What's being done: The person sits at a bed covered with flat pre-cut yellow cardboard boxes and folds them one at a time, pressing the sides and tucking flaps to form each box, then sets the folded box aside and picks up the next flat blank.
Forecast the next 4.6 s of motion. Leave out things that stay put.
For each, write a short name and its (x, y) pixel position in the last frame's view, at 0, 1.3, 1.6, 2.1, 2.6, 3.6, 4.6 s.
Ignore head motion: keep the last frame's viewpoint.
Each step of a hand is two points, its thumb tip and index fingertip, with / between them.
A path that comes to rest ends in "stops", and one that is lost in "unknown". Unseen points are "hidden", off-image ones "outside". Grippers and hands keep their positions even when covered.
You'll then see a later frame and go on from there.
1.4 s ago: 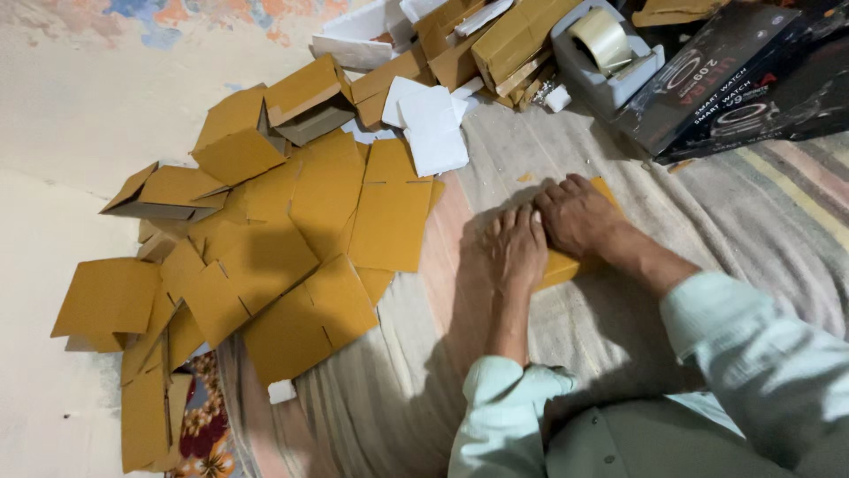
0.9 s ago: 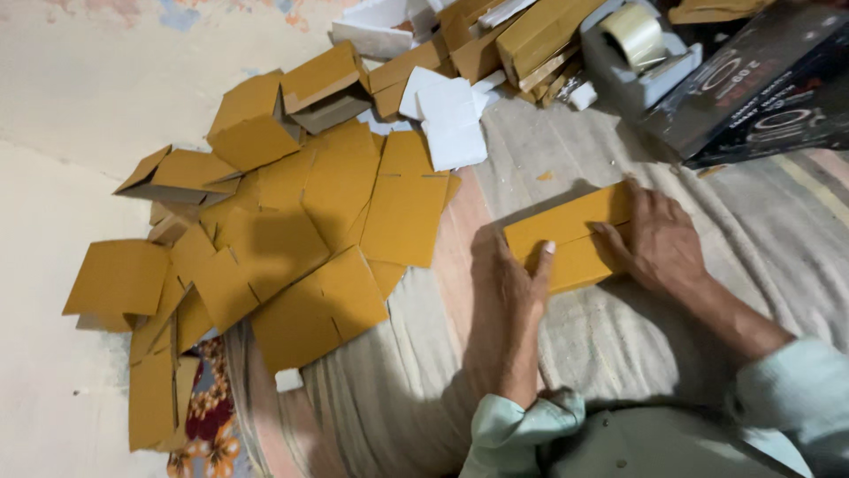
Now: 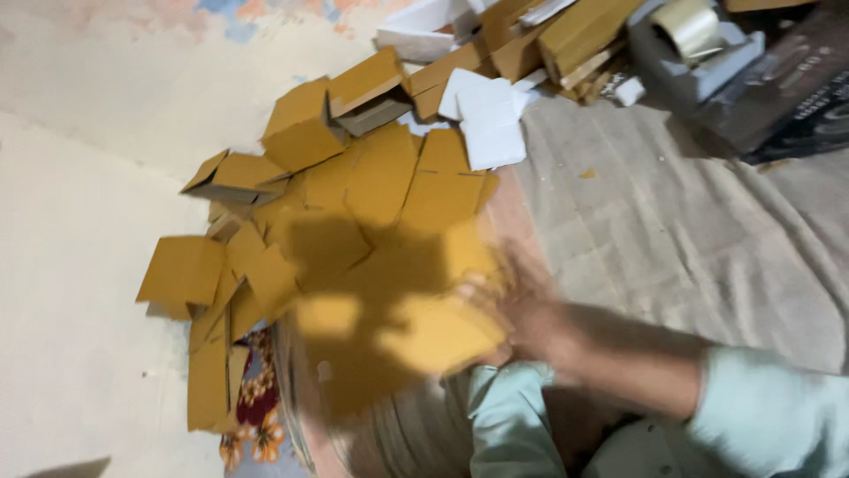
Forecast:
yellow cardboard box: hidden (616, 248) (623, 243) (613, 219) (604, 233) (607, 242) (610, 238)
left hand: (444, 234)/(448, 237) (506, 286)/(500, 248) (484, 256)/(520, 216) (513, 223)/(533, 193) (548, 227)/(529, 194) (525, 232)/(535, 211) (578, 240)/(564, 201)
right hand: (480, 296)/(470, 235) (726, 214)/(705, 189) (727, 184)/(705, 162) (703, 180)/(689, 141) (629, 163)/(644, 165) (654, 204)/(644, 156) (587, 231)/(589, 184)

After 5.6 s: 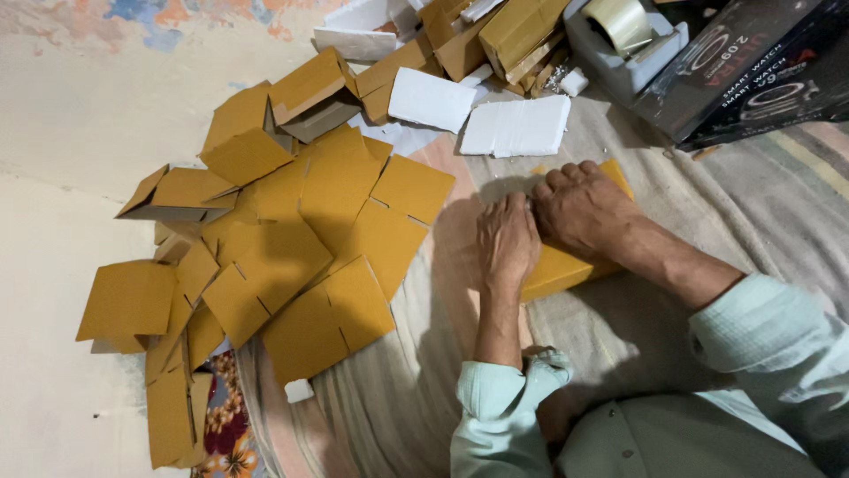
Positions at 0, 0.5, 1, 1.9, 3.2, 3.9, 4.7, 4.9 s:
left hand: (529, 205)/(525, 207) (533, 200)/(525, 206) (534, 203)/(529, 210) (527, 202)/(523, 206) (533, 209)/(528, 207) (524, 208)/(520, 208) (532, 213)/(517, 188) (549, 243)/(521, 203)
right hand: (542, 218)/(548, 195) (546, 207)/(570, 193) (555, 204)/(570, 191) (556, 202)/(568, 184) (542, 210)/(560, 196) (558, 202)/(568, 183) (557, 207)/(554, 166) (585, 201)/(587, 154)

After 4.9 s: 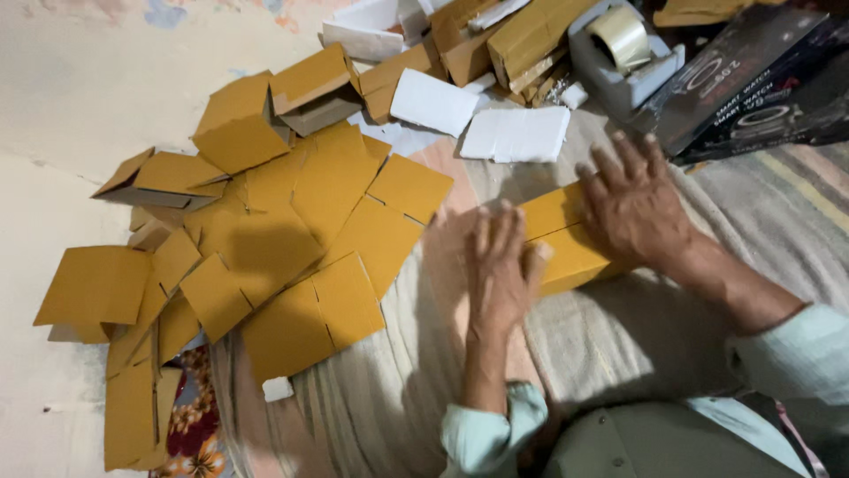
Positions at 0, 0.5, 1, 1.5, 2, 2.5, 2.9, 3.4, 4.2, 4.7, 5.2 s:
left hand: (544, 247)/(519, 207) (550, 299)/(500, 229) (537, 299)/(487, 237) (547, 293)/(501, 237) (538, 293)/(498, 244) (499, 253)/(474, 228) (529, 241)/(501, 215) (513, 236)/(487, 211) (524, 206)/(515, 189) (518, 207)/(515, 207) (502, 211)/(498, 212)
right hand: (580, 210)/(584, 165) (599, 268)/(587, 192) (636, 236)/(619, 185) (625, 246)/(612, 191) (622, 255)/(594, 203) (615, 211)/(615, 164) (573, 221)/(580, 175) (577, 214)/(570, 170) (519, 202)/(535, 173) (536, 193)/(544, 187) (569, 188)/(572, 179)

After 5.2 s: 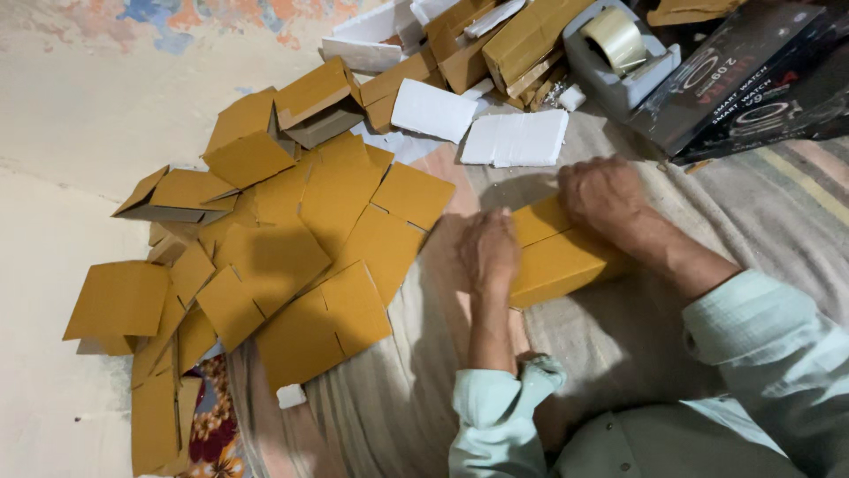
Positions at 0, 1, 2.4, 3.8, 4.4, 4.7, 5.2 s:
left hand: (505, 215)/(501, 216) (497, 239)/(477, 213) (507, 219)/(493, 209) (550, 300)/(518, 255) (549, 297)/(503, 252) (537, 237)/(514, 213) (510, 237)/(472, 221)
right hand: (570, 191)/(572, 182) (584, 197)/(588, 159) (568, 201)/(574, 172) (569, 282)/(545, 231) (591, 284)/(583, 218) (546, 235)/(540, 194) (574, 210)/(587, 179)

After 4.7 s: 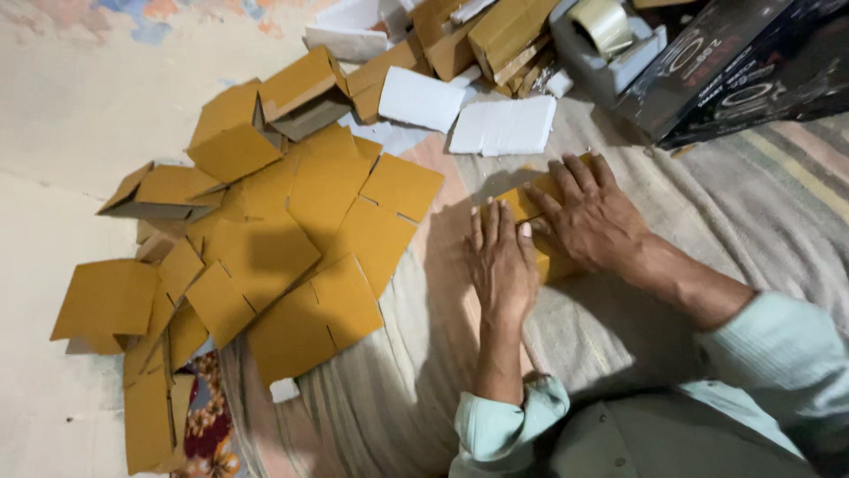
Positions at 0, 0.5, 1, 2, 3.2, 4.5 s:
yellow cardboard box: (550, 223) (543, 231) (544, 231) (538, 201) (539, 231) (541, 232)
left hand: (526, 225)/(503, 202) (500, 226)/(462, 211) (506, 272)/(482, 242) (508, 258)/(450, 211) (491, 271)/(458, 238) (501, 235)/(459, 214)
right hand: (535, 222)/(528, 182) (563, 197)/(575, 166) (589, 237)/(614, 176) (580, 235)/(582, 122) (597, 208)/(584, 183) (548, 179)/(572, 115)

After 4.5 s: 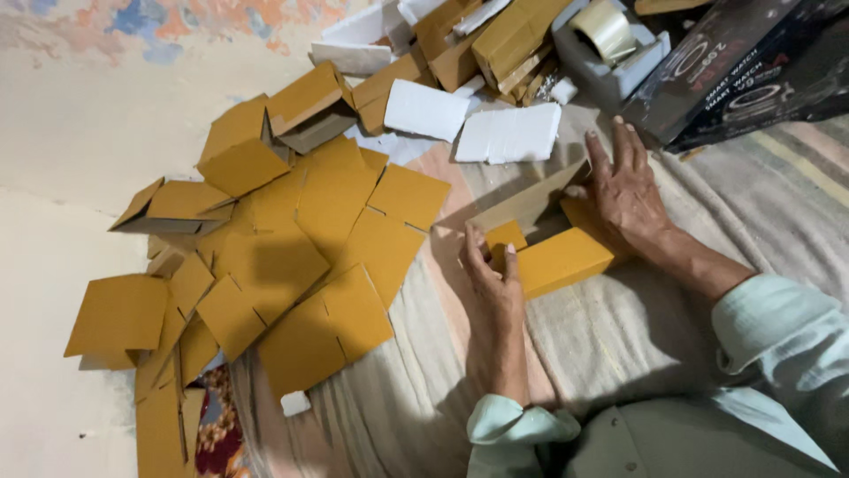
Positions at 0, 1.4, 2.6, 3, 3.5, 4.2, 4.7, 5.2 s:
yellow cardboard box: (550, 239) (560, 245) (566, 257) (563, 254) (574, 249) (569, 251) (573, 244) (571, 241)
left hand: (510, 243)/(467, 222) (526, 240)/(500, 223) (519, 234)/(515, 238) (518, 219)/(516, 230) (500, 216)/(502, 232) (514, 221)/(509, 232) (564, 304)/(528, 240) (573, 302)/(540, 235)
right hand: (556, 186)/(578, 122) (558, 214)/(573, 167) (568, 221)/(576, 211) (554, 211)/(562, 209) (523, 228)/(527, 226) (586, 200)/(594, 185) (559, 311)/(537, 239) (574, 295)/(554, 227)

